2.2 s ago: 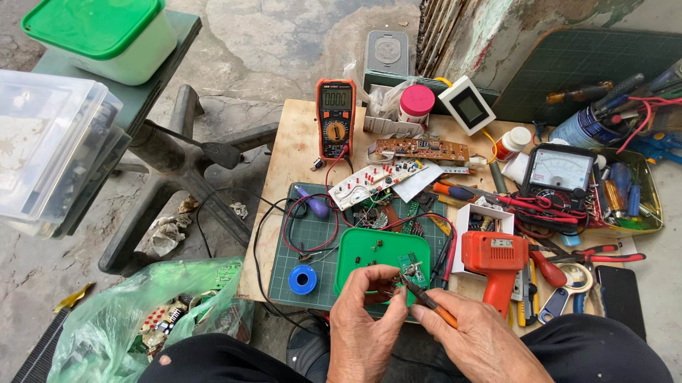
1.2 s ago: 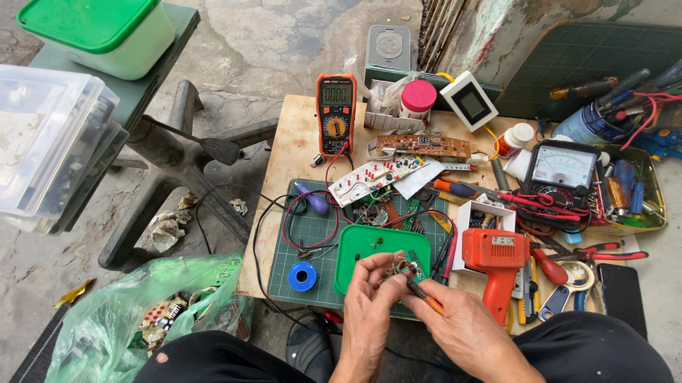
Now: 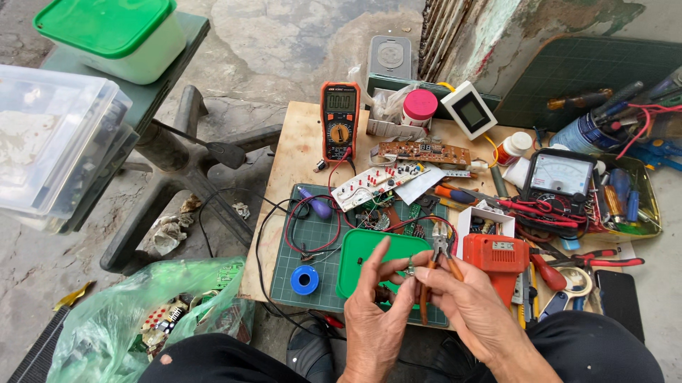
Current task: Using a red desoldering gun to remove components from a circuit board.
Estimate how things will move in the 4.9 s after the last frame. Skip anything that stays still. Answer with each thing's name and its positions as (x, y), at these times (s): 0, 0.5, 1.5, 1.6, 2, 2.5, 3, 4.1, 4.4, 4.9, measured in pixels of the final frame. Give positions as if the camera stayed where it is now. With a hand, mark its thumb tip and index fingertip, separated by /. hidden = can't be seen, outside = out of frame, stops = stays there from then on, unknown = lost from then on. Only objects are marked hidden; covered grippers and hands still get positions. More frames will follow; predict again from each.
orange-handled side cutters: (440, 255) (455, 259) (453, 266) (453, 266) (450, 270) (448, 271) (447, 271) stops
small circuit board with white wires: (407, 271) (413, 267) (414, 271) (414, 272) (412, 272) (412, 273) (410, 275) (410, 285) stops
left hand: (410, 282)/(389, 239) (404, 278)/(409, 270) (408, 282)/(412, 272) (410, 282)/(414, 274) (406, 281)/(413, 276) (404, 281)/(414, 278) (403, 283)/(409, 279) (412, 288)/(412, 291) (406, 287)/(409, 282) (405, 286)/(408, 285)
right hand: (418, 270)/(414, 260) (425, 274)/(428, 261) (426, 277)/(426, 271) (426, 278)/(426, 271) (423, 282)/(426, 274) (423, 282)/(424, 273) (420, 282)/(423, 275) (422, 285)/(419, 275) (419, 284)/(418, 277) (421, 288)/(417, 282)

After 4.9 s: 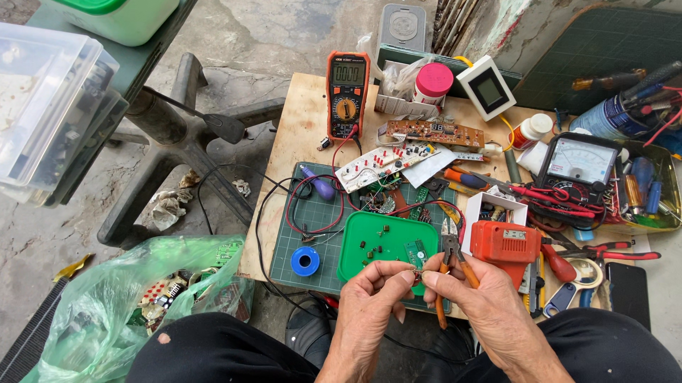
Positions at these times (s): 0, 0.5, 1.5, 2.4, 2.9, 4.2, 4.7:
orange-handled side cutters: (450, 261) (449, 262) (462, 264) (461, 258) (465, 255) stops
left hand: (411, 274)/(414, 273) (409, 276)/(412, 276) (417, 276)/(418, 267) (404, 266)/(416, 275) (414, 276)/(416, 274) (402, 266)/(415, 277) (401, 265)/(411, 283)
right hand: (427, 276)/(424, 270) (425, 278)/(423, 272) (432, 279)/(434, 267) (433, 272)/(435, 257) (435, 270)/(438, 253) (440, 259)/(438, 252) (439, 263)/(437, 254)

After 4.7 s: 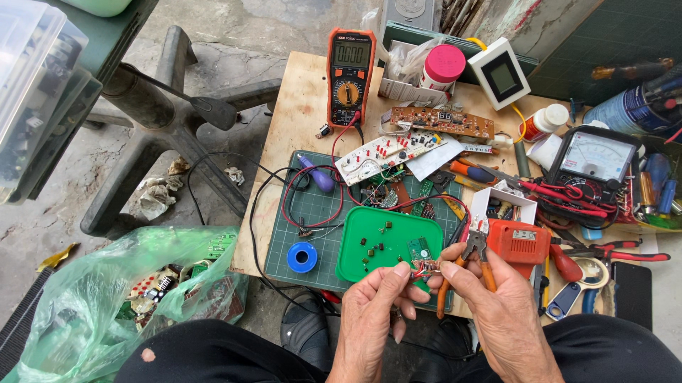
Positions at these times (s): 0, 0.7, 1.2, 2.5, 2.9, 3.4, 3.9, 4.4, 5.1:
left hand: (405, 267)/(416, 286) (405, 266)/(415, 284) (405, 268)/(416, 282) (405, 266)/(415, 281) (405, 276)/(405, 252) (416, 274)/(417, 270) (421, 278)/(415, 263) (418, 281)/(409, 263) (410, 267)/(413, 254)
right hand: (445, 265)/(444, 254) (447, 265)/(444, 253) (447, 267)/(444, 253) (446, 264)/(441, 251) (438, 268)/(439, 256) (443, 268)/(443, 254) (445, 262)/(445, 249) (442, 260)/(442, 246) (458, 259)/(453, 248)

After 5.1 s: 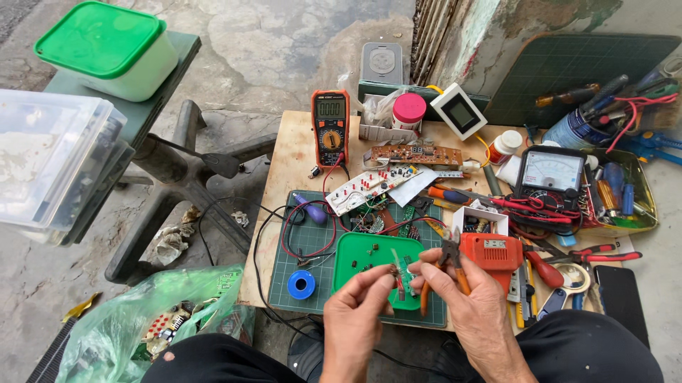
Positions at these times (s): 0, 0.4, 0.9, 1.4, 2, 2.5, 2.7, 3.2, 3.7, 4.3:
orange-handled side cutters: (449, 265) (430, 273) (436, 278) (432, 279) (430, 276) (430, 274) (431, 279) (455, 264) (387, 271) (409, 274)
small circuit board with white wires: (401, 280) (392, 278) (394, 278) (394, 280) (395, 279) (395, 280) (401, 284) (424, 268) (361, 282) (382, 303)
left hand: (389, 279)/(392, 268) (382, 278)/(381, 272) (384, 281)/(383, 277) (384, 282)/(383, 280) (390, 286)/(392, 278) (392, 286)/(392, 278) (397, 290)/(395, 284) (368, 309)/(363, 295) (350, 304)/(351, 285) (375, 298)/(378, 290)
right hand: (425, 267)/(423, 259) (408, 281)/(402, 273) (413, 286)/(416, 273) (410, 293)/(416, 276) (405, 288)/(405, 281) (406, 288)/(405, 280) (410, 292)/(409, 288) (434, 278)/(431, 272) (371, 290)/(367, 280) (396, 295)/(387, 286)

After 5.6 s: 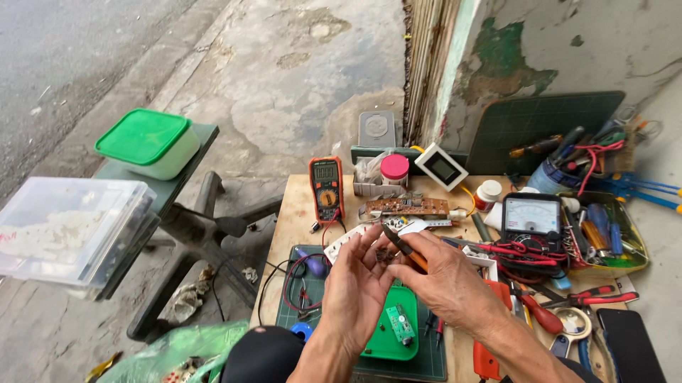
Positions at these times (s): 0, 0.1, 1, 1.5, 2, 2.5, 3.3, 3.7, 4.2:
orange-handled side cutters: (407, 250) (416, 245) (404, 220) (411, 222) (408, 224) (406, 224) (402, 224) stops
small circuit board with white wires: (385, 255) (392, 253) (377, 237) (383, 235) (382, 237) (381, 235) (381, 236) (374, 233) (371, 235)
left hand: (357, 237)/(379, 227) (369, 240)/(387, 222) (368, 229)/(373, 228) (370, 229)/(381, 224) (370, 230)/(378, 228) (366, 225)/(377, 232) (372, 235)/(376, 232) (369, 234)/(371, 228) (362, 231)/(370, 230)
right hand: (393, 269)/(387, 251) (401, 263)/(405, 252) (385, 229)/(384, 225) (393, 230)/(397, 231) (392, 233)/(389, 232) (389, 232)/(385, 232) (387, 232)/(380, 230) stops

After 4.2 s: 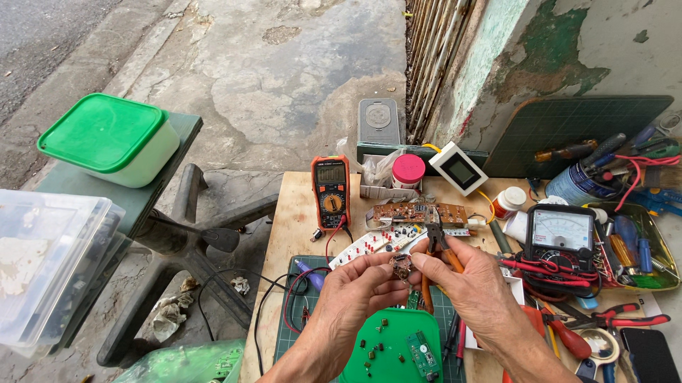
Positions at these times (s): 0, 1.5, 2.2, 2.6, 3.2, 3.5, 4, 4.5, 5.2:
orange-handled side cutters: (436, 248) (429, 256) (434, 256) (434, 255) (438, 277) (457, 294) (501, 309) (454, 308) (448, 309)
small circuit board with white wires: (402, 266) (400, 268) (412, 262) (412, 259) (299, 288) (248, 257) (249, 234) stops
left hand: (393, 264)/(400, 260) (398, 265)/(410, 252) (401, 270)/(412, 253) (402, 267)/(400, 257) (291, 278)/(299, 283) (243, 253)/(241, 257) (262, 252)/(268, 255) (318, 238)/(317, 233) (309, 239)/(311, 232)
right hand: (416, 257)/(411, 253) (402, 277)/(405, 270) (413, 274)/(423, 265) (412, 272)/(421, 260) (424, 307)/(430, 267) (442, 313)/(452, 283) (490, 321)/(495, 298) (450, 325)/(447, 308) (446, 325)/(445, 301)

